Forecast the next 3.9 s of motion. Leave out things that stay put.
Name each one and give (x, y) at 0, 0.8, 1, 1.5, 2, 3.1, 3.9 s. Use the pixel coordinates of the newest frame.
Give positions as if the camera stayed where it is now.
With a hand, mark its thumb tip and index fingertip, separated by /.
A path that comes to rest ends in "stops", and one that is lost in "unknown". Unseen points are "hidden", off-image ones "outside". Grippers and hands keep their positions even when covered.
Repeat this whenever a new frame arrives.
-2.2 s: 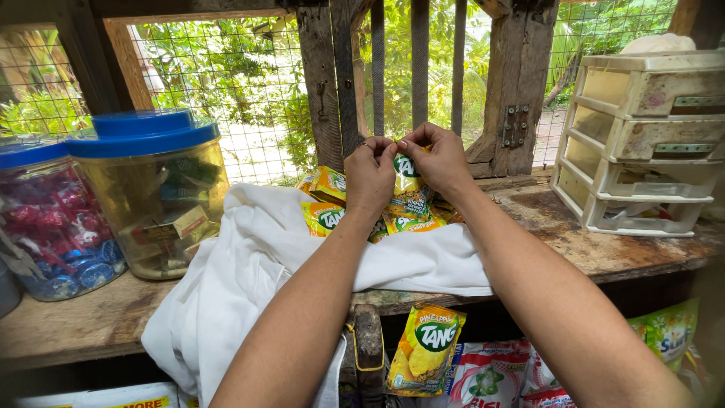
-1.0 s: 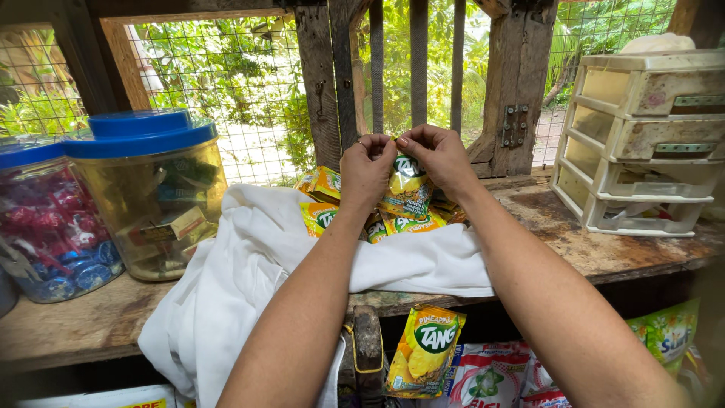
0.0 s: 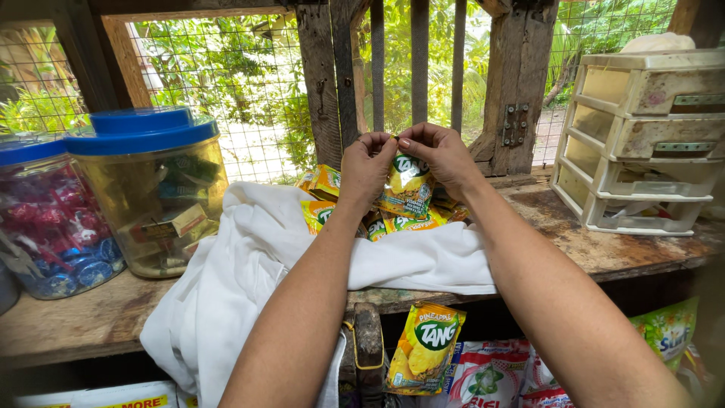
yellow Tang pineapple sachet: (407, 180) (404, 175) (407, 174) (411, 175) (455, 194) (512, 316) (502, 357)
left hand: (395, 139)/(393, 140) (390, 141)/(395, 138) (394, 144)/(397, 137) (399, 143)/(393, 127) (432, 154)/(431, 143) (447, 257)/(439, 249) (448, 284)/(441, 273)
right hand: (401, 144)/(399, 139) (404, 141)/(401, 129) (405, 139)/(403, 126) (413, 138)/(410, 130) (450, 147)/(443, 136) (504, 272)/(493, 262) (501, 315)/(496, 309)

